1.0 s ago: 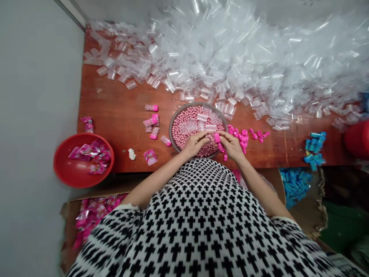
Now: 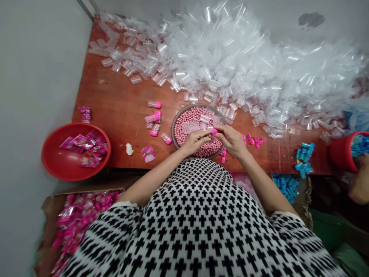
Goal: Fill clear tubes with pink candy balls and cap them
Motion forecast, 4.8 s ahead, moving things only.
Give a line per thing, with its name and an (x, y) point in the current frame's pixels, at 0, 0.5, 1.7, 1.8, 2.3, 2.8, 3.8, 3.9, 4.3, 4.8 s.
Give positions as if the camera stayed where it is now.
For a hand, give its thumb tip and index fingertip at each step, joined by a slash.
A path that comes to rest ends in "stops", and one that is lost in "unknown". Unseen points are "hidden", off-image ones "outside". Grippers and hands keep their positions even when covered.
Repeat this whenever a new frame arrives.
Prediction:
clear plastic tube: (209, 135) (208, 141) (204, 146) (201, 144) (164, 127) (158, 126) stops
pink plastic cap: (214, 132) (213, 140) (210, 143) (207, 142) (185, 133) (166, 125) stops
clear plastic tube: hidden hidden hidden hidden hidden (187, 124) (194, 137) (198, 136) (201, 133) (207, 135)
pink plastic cap: hidden hidden hidden hidden hidden hidden hidden hidden (229, 134) (222, 139)
left hand: (211, 139)/(214, 133) (212, 142)/(215, 139) (204, 144)/(209, 141) (201, 142)/(205, 139) (173, 125)/(174, 120) (187, 128)/(186, 126) (196, 139)/(195, 142) (199, 139)/(199, 141) (206, 137)/(204, 133) (212, 139)/(211, 133)
right hand: (217, 135)/(213, 129) (214, 142)/(210, 140) (206, 137)/(202, 142) (202, 134)/(198, 140) (215, 135)/(212, 136) (216, 140)/(214, 140) (236, 141)/(233, 140) (236, 139)/(235, 138) (230, 135)/(231, 133) (225, 136)/(221, 133)

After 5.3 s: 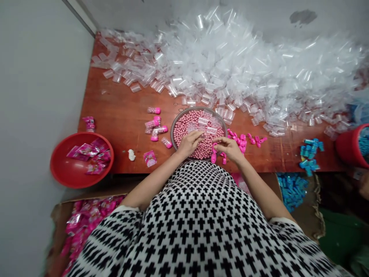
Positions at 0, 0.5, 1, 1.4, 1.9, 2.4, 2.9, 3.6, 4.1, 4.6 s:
clear plastic tube: (200, 134) (198, 136) (195, 134) (204, 138) (206, 142) (200, 135) (206, 143) (198, 135) (164, 120) (164, 120)
pink plastic cap: (214, 154) (209, 166) (216, 167) (218, 135) (211, 142) (210, 134) (214, 142) (204, 131) (166, 115) (166, 115)
left hand: (204, 139)/(207, 133) (201, 140)/(205, 134) (199, 138)/(202, 131) (207, 142)/(210, 136) (208, 145)/(211, 140) (202, 136)/(204, 130) (206, 144)/(211, 139) (196, 135)/(198, 130) (181, 126)/(184, 121) (192, 129)/(191, 128)
right hand: (212, 149)/(211, 144) (207, 171)/(203, 167) (214, 171)/(211, 168) (218, 141)/(216, 130) (211, 146)/(207, 140) (221, 139)/(216, 130) (212, 140)/(207, 142) (213, 125)/(199, 134) (208, 140)/(206, 141) (236, 141)/(233, 143)

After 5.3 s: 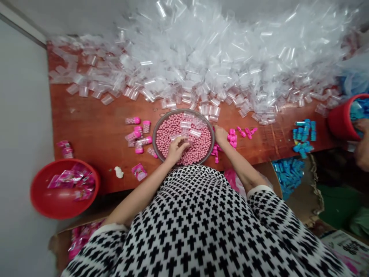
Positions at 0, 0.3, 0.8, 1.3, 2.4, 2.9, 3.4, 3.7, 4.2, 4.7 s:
clear plastic tube: (184, 139) (185, 140) (185, 143) (187, 139) (193, 148) (194, 150) (186, 143) (193, 147) (192, 147) (146, 136)
pink plastic cap: hidden (215, 129) (208, 138) (202, 136) (193, 152) (194, 155) (189, 146) (194, 152) (189, 149) hidden
left hand: (188, 143)/(188, 140) (189, 145)/(190, 139) (184, 146)/(187, 146) (185, 144)/(187, 140) (193, 153)/(197, 150) (194, 156)/(198, 152) (186, 148)/(189, 140) (191, 153)/(195, 146) (189, 151)/(193, 145) (145, 137)/(146, 132)
right hand: (212, 130)/(212, 128) (216, 131)/(216, 127) (209, 141)/(208, 135) (203, 140)/(203, 133) (195, 153)/(195, 152) (194, 157)/(193, 154) (208, 147)/(204, 140) (199, 146)/(193, 147) (191, 140)/(184, 146) (194, 140)/(193, 143)

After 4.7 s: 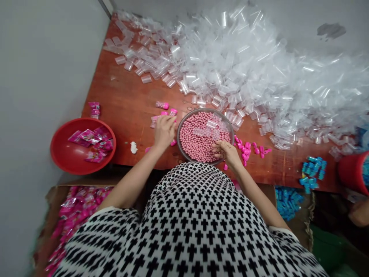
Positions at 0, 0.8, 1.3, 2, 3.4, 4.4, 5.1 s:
clear plastic tube: (173, 123) (183, 115) stops
clear plastic tube: hidden (198, 141) (204, 140) (213, 141) (217, 143) (216, 148) (178, 128)
pink plastic cap: hidden hidden (233, 138) (222, 143) (223, 143) (223, 149) (186, 126)
left hand: (177, 124)/(178, 119) (202, 142)/(201, 147) (211, 147)/(211, 142) (217, 144)/(216, 139) (222, 148)/(225, 143) (220, 151)/(224, 147) (185, 131)/(186, 125)
right hand: (221, 141)/(217, 143) (246, 146)/(242, 148) (230, 141)/(230, 141) (225, 147)/(224, 142) (226, 149)/(222, 142) (225, 150)/(218, 149) (217, 146)/(212, 144)

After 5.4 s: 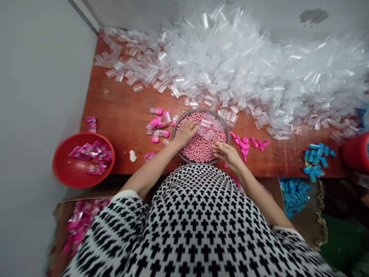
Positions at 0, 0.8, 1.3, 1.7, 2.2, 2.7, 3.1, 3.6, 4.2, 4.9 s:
clear plastic tube: (160, 125) (155, 129) (160, 123) (189, 145) (194, 149) (196, 155) (194, 152) (190, 149) (164, 134) (164, 134)
pink plastic cap: (164, 125) (159, 125) (164, 119) (195, 141) (199, 148) (201, 152) (198, 149) (194, 146) (170, 135) (170, 135)
clear plastic tube: hidden hidden hidden hidden hidden hidden hidden hidden (198, 129) (197, 141)
left hand: (195, 130)/(200, 129) (163, 127)/(157, 126) (169, 122)/(164, 122) (196, 148)/(196, 140) (198, 153)/(201, 147) (200, 156)/(202, 151) (194, 155)/(195, 149) (192, 151)/(194, 145) (194, 132)/(198, 129) (198, 143)/(197, 146)
right hand: (220, 146)/(217, 145) (214, 145)/(213, 144) (211, 141)/(210, 140) (201, 134)/(197, 134) (198, 146)/(193, 140) (197, 147)/(195, 151) (195, 150)/(189, 152) (193, 146)/(187, 151) (213, 147)/(212, 147) unknown

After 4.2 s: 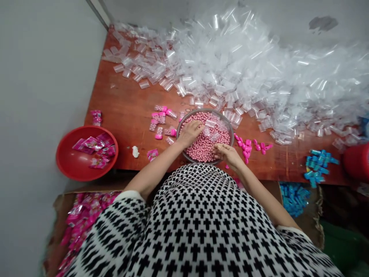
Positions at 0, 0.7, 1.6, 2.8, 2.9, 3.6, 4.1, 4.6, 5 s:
clear plastic tube: (202, 128) (200, 140) (218, 138) (213, 143) (214, 143) (218, 144) (214, 142) stops
pink plastic cap: hidden hidden (233, 132) (218, 140) (219, 141) (224, 141) (219, 135) stops
left hand: (198, 131)/(202, 128) (201, 142)/(200, 145) (219, 144)/(219, 139) (219, 149)/(220, 148) (220, 149)/(219, 149) (221, 148)/(222, 146) (220, 143)/(219, 141) (219, 141)/(218, 142) (220, 145)/(222, 133)

